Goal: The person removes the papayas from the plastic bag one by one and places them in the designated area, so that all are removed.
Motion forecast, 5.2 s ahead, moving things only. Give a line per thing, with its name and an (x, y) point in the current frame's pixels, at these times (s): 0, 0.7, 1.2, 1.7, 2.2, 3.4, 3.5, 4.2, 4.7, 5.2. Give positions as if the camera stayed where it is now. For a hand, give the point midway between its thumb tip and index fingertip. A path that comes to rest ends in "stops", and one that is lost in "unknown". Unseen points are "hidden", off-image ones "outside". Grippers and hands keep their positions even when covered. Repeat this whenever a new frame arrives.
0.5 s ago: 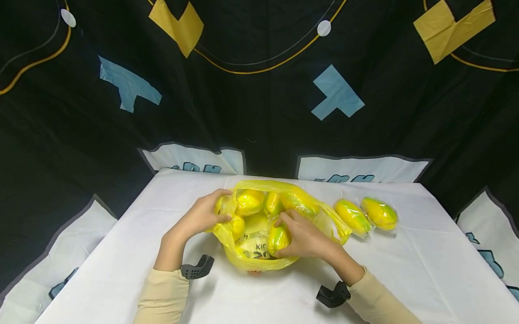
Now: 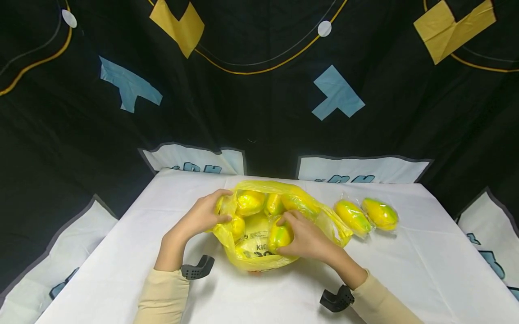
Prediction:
yellow-green papaya in clear wrap: (281, 236) (279, 231) (285, 225) (307, 217) (336, 202) (376, 198) (381, 199) (401, 202) (412, 207) (415, 210)
right hand: (271, 237) (270, 232) (279, 230) (302, 224) (331, 208) (366, 199) (369, 199) (389, 200) (399, 205) (403, 206)

